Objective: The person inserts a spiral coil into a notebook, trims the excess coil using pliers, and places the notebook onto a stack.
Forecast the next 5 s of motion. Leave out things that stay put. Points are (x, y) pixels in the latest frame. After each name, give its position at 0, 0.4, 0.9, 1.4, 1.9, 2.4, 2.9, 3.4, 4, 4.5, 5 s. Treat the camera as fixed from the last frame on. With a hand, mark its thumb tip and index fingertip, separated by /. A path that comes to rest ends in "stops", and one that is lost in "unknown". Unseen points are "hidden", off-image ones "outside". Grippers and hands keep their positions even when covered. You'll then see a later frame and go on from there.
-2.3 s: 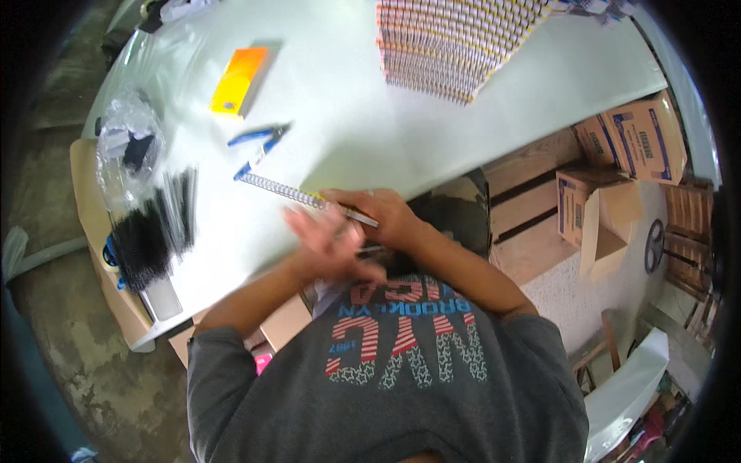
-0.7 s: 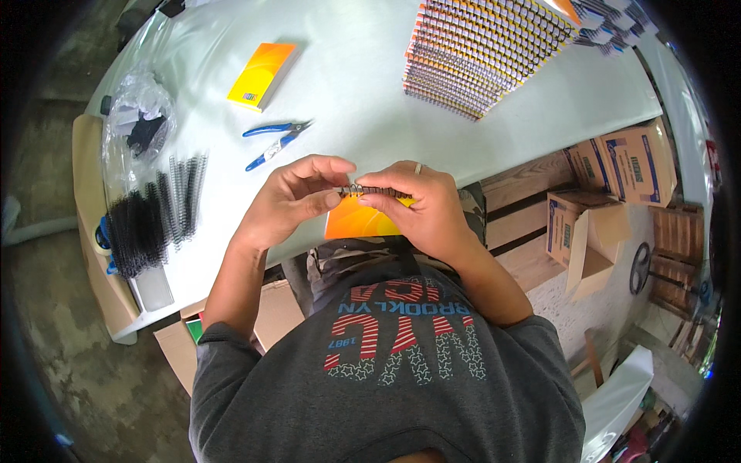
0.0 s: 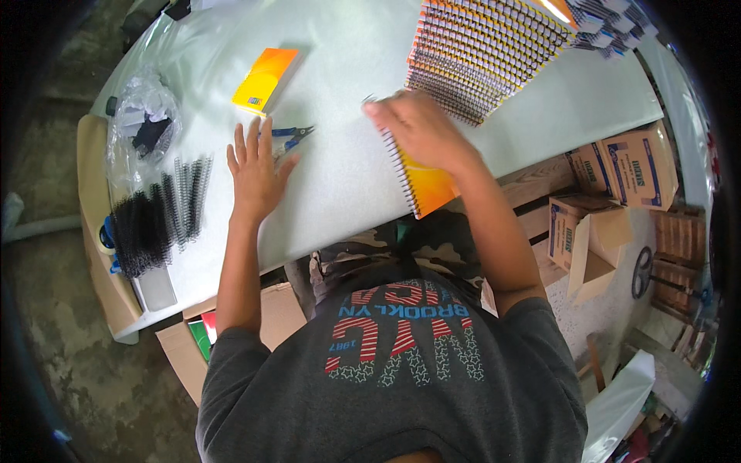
blue-handled pliers: (289, 138) (328, 182) (353, 191) (358, 188) (355, 185) (343, 182) (266, 152) stops
yellow-orange notebook: (424, 177) (399, 187) (401, 186) (401, 185) (402, 186) (403, 186) (402, 182) (399, 175) (475, 151) hidden outside
black spiral coil: (396, 162) (381, 185) (385, 189) (386, 190) (386, 190) (387, 190) (391, 192) (386, 191) (485, 136) outside outside
left hand: (288, 154)/(267, 122) (312, 179)/(345, 188) (327, 188)/(372, 197) (331, 185)/(378, 198) (328, 182)/(364, 199) (343, 198)/(324, 192) (354, 168)/(348, 133) (151, 125)/(129, 125) (386, 164)/(386, 110) outside outside
right hand: (370, 98)/(392, 122) (337, 150)/(356, 154) (343, 150)/(344, 157) (342, 150)/(342, 155) (343, 152)/(345, 153) (344, 151)/(343, 151) (348, 148)/(350, 150) (357, 143)/(357, 138) (499, 177)/(496, 151) unknown

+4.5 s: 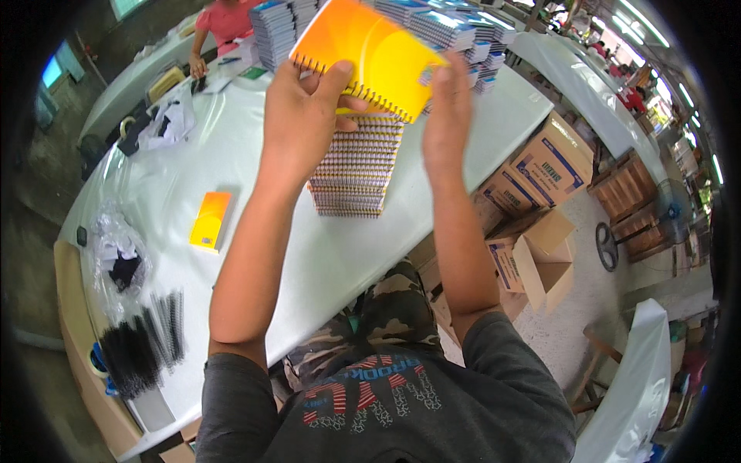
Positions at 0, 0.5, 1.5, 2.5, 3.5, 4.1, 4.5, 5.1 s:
yellow-orange notebook: (368, 60) (360, 95) (354, 101) (361, 100) stops
yellow-orange notebook: (210, 220) (210, 220) (210, 220) (318, 251) (306, 267) (311, 262) (313, 261) (310, 266)
black spiral coil: (353, 88) (350, 110) (350, 121) hidden hidden hidden hidden hidden
black spiral coil: hidden hidden hidden hidden hidden (222, 284) (253, 274) (245, 271)
left hand: (353, 71)/(344, 76) (320, 97)/(294, 83) (277, 106)/(278, 110) (268, 276)/(245, 250) (167, 298)/(161, 307) (214, 280)/(216, 287) (250, 276)/(252, 282) (260, 265)/(256, 254)
right hand: (432, 77)/(455, 58) (409, 100)/(421, 89) (393, 125)/(424, 101) (330, 252)/(321, 241) (312, 267)/(296, 256) stops

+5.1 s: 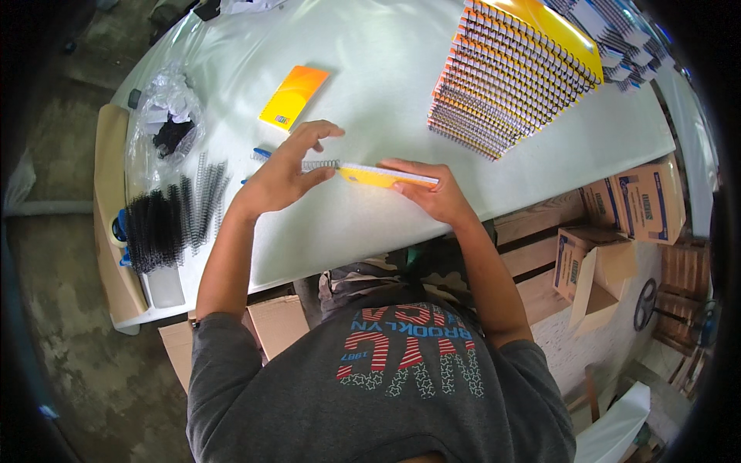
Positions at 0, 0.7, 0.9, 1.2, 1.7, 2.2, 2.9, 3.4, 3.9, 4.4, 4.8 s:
yellow-orange notebook: (387, 177) (387, 185) (391, 200) (376, 220) (382, 236) (392, 233) (396, 226) (391, 247) (384, 266) (380, 188) (444, 224)
black spiral coil: (315, 166) (345, 171) (300, 163) (323, 182) (317, 202) (333, 189) (415, 203) (402, 220) (383, 232) (380, 162) (423, 211)
left hand: (336, 163)/(335, 149) (341, 189)/(347, 142) (372, 233)/(349, 170) (360, 226)/(299, 164) (372, 267)/(341, 211) (398, 270)/(367, 204) (386, 236)/(383, 195) (373, 224)/(373, 214) (372, 235)/(376, 224) (340, 226)/(329, 218) (287, 183)/(265, 165)
right hand: (396, 183)/(385, 165) (395, 191)/(381, 174) (394, 204)/(383, 184) (382, 228)/(371, 208) (390, 239)/(371, 217) (379, 241)/(367, 211) (383, 251)/(392, 177) (387, 227)/(387, 213) (387, 240)/(394, 233) (419, 184)/(435, 154) (394, 154)/(411, 169)

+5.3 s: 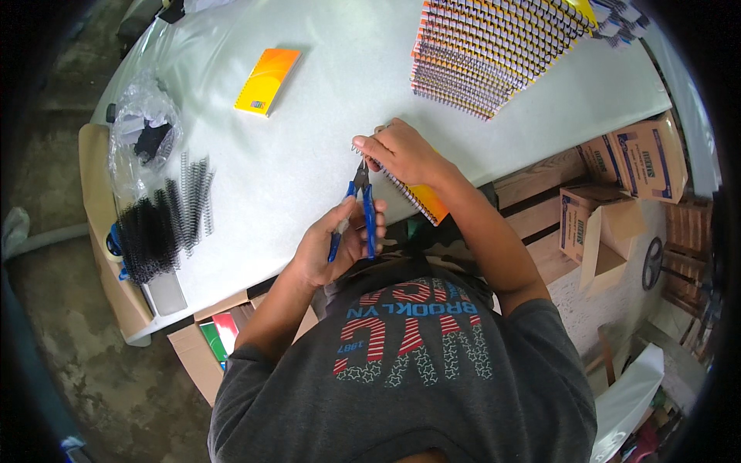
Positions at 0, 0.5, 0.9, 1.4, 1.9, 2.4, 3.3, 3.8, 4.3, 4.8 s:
blue-handled pliers: (358, 203) (364, 195) (367, 194) (349, 186) (298, 177) stops
yellow-orange notebook: (424, 196) (425, 196) (424, 196) (426, 198) (418, 188) (414, 146) outside stops
yellow-orange notebook: (266, 80) (266, 80) (266, 80) (266, 80) (266, 80) (266, 80) (266, 80) (253, 87) (396, 145) (390, 151)
black spiral coil: (401, 188) (402, 189) (402, 189) (401, 187) (406, 191) (414, 143) outside hidden hidden hidden
left hand: (341, 193)/(376, 204) (345, 181)/(384, 200) (351, 184)/(383, 206) (347, 204)/(333, 181) (321, 149)/(315, 132) (391, 183)/(383, 127) outside (319, 21)/(298, 11) (359, 170)/(374, 143) (227, 171)/(217, 162)
right hand: (356, 142)/(379, 163) (354, 143)/(377, 159) (354, 146)/(380, 160) (357, 140)/(373, 164) (363, 152)/(379, 164) (428, 100)/(454, 104) outside (608, 67)/(623, 54) (417, 128)/(391, 122) (398, 159)/(386, 141)

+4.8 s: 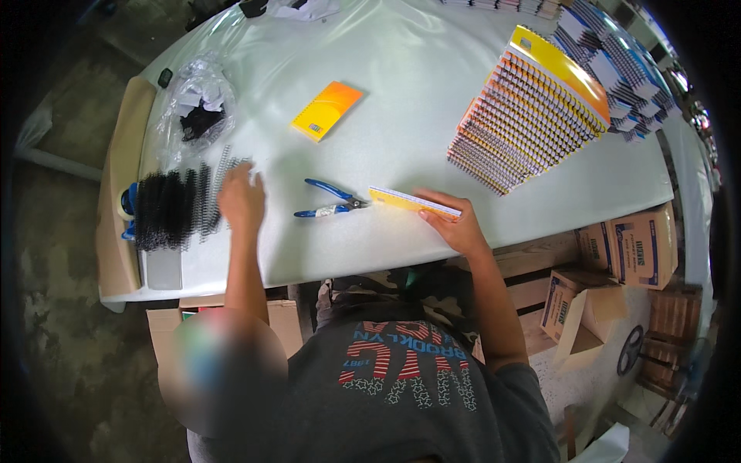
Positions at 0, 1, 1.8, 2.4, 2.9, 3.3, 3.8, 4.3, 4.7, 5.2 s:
yellow-orange notebook: (413, 204) (408, 192) (405, 196) (403, 223) (380, 251) (387, 247) (383, 245) (405, 252) (412, 235) (405, 243)
black spiral coil: (241, 168) (360, 178) (368, 176) (329, 175) (359, 224) (336, 181) (370, 221) (368, 199) (425, 221) (422, 226)
left hand: (265, 177)/(258, 166) (355, 174)/(352, 188) (363, 188)/(374, 172) (383, 270)/(376, 199) (380, 228)/(311, 148) (397, 285)/(381, 211) (394, 286)/(386, 211) (411, 300)/(405, 232) (405, 242)/(410, 220) (393, 224)/(399, 210)
right hand: (422, 212)/(416, 194) (419, 202)/(413, 185) (416, 204)/(408, 187) (413, 232)/(408, 212) (396, 261)/(382, 233) (396, 256)/(387, 225) (397, 256)/(387, 229) (387, 258)/(382, 229) (409, 255)/(415, 197) (415, 232)/(419, 221)

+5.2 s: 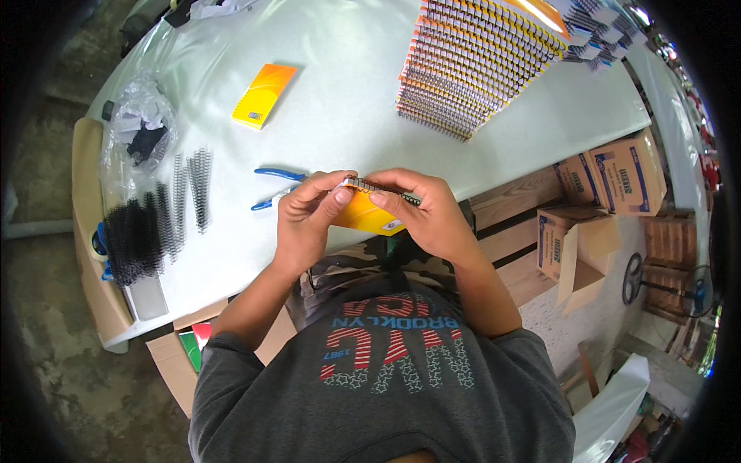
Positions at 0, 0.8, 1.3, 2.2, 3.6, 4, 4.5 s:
blue-handled pliers: (284, 186) (284, 186) (284, 186) (317, 193) (333, 193) (268, 186) (268, 186)
yellow-orange notebook: (370, 212) (364, 239) (382, 198) (390, 201) (391, 202) (391, 199) (402, 198)
black spiral coil: (380, 191) (369, 212) (377, 184) (371, 196) (378, 203) (380, 205) (386, 199)
left hand: (347, 196)/(352, 179) (330, 215)/(331, 208) (353, 241)/(341, 227) (315, 208)/(301, 190) (329, 212)/(313, 194) (346, 177)/(335, 138) (184, 122)/(158, 119)
right hand: (372, 199)/(375, 186) (370, 219)/(364, 202) (398, 117)/(389, 142) (333, 153)/(331, 164) (332, 161)/(334, 164) (336, 153)/(337, 147) (345, 143)/(351, 137)

